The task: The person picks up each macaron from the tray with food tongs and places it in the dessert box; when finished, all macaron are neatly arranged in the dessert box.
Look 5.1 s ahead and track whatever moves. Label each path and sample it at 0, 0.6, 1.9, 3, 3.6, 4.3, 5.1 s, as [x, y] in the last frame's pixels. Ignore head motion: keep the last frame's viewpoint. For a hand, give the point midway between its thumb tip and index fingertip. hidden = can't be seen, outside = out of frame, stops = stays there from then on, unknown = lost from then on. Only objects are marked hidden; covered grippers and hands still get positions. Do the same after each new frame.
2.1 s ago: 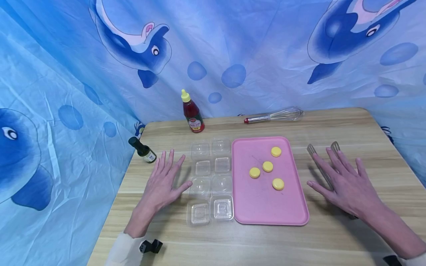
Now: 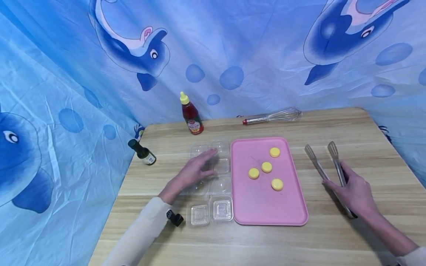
metal food tongs: [331, 176] [334, 173] [299, 168] [297, 163] [261, 163] [243, 168] [244, 168]
yellow macaron: [274, 152] [274, 152] [274, 152] [271, 150] [236, 154] [220, 162] [222, 164]
right hand: [332, 171] [333, 172] [301, 171] [297, 167] [260, 169] [243, 171] [241, 172]

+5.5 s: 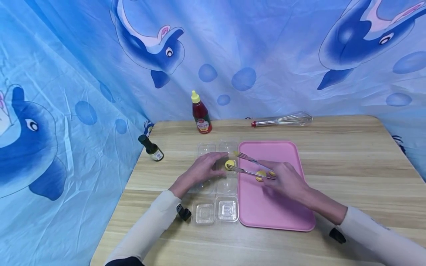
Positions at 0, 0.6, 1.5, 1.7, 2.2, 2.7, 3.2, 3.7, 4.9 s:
metal food tongs: [260, 169] [285, 172] [303, 181] [303, 181] [304, 181] [305, 181] [300, 173] [273, 166] [233, 164]
yellow macaron: [272, 174] [272, 174] [272, 174] [272, 174] [275, 170] [275, 170] [270, 163] [244, 158] [208, 162]
left hand: [224, 165] [213, 161] [202, 165] stops
right hand: [256, 171] [282, 175] [300, 184] [301, 185] [303, 184] [305, 184] [298, 177] [272, 170] [231, 165]

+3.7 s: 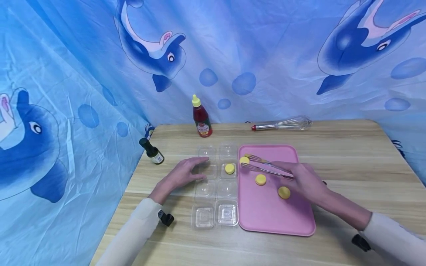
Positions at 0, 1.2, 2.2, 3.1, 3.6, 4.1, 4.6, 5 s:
metal food tongs: [273, 169] [233, 167] [233, 167] [281, 175] [294, 188] [292, 189] [292, 189] [288, 189]
yellow macaron: [244, 161] [208, 165] [209, 170] stops
left hand: [203, 169] [203, 169] [203, 169] [204, 170] [215, 190] [220, 213] stops
right hand: [272, 174] [231, 169] [232, 169] [279, 178] [289, 191] [288, 192] stops

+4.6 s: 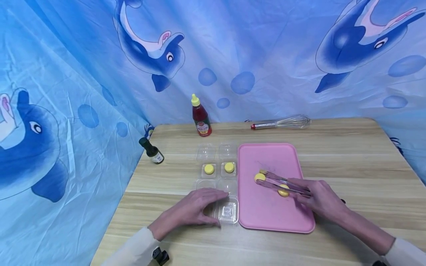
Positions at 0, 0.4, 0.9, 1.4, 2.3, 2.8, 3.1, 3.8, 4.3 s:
metal food tongs: [292, 187] [287, 187] [278, 197] [268, 209] [262, 210] [262, 210] [269, 206] [301, 195] [314, 196]
yellow macaron: [260, 178] [255, 179] [242, 192] [233, 208] [227, 210] stops
right hand: [288, 190] [285, 191] [277, 201] [265, 213] [258, 214] [258, 214] [266, 210] [298, 199] [306, 199]

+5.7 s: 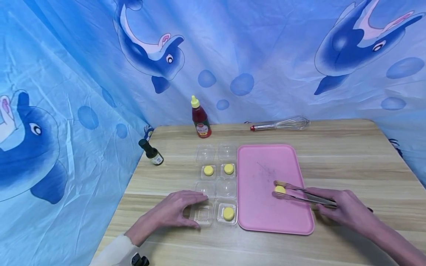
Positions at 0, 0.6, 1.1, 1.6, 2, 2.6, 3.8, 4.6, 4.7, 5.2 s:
metal food tongs: [314, 197] [294, 197] [264, 201] [234, 207] [228, 205] [227, 206] [309, 167] [325, 181] [325, 181] [326, 186]
yellow macaron: [280, 191] [261, 195] [234, 201] [208, 212] [204, 212] [200, 215] stops
right hand: [310, 200] [289, 202] [261, 205] [232, 208] [226, 209] [223, 212] [308, 170] [324, 178] [324, 178] [326, 181]

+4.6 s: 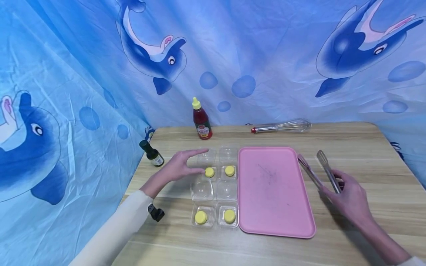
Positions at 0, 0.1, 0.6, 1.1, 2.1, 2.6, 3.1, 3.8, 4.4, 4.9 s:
clear plastic dessert box lid: [228, 154] [228, 154] [228, 154] [228, 154] [228, 154] [229, 154] [229, 152] [227, 143] [226, 140] [228, 145]
left hand: [202, 162] [204, 158] [209, 150] [212, 150] [215, 151] [218, 152] [219, 151] [218, 142] [217, 140] [216, 144]
right hand: [326, 180] [326, 181] [328, 183] [328, 172] [238, 150] [234, 150] [233, 150] [231, 143] [234, 138] [235, 140]

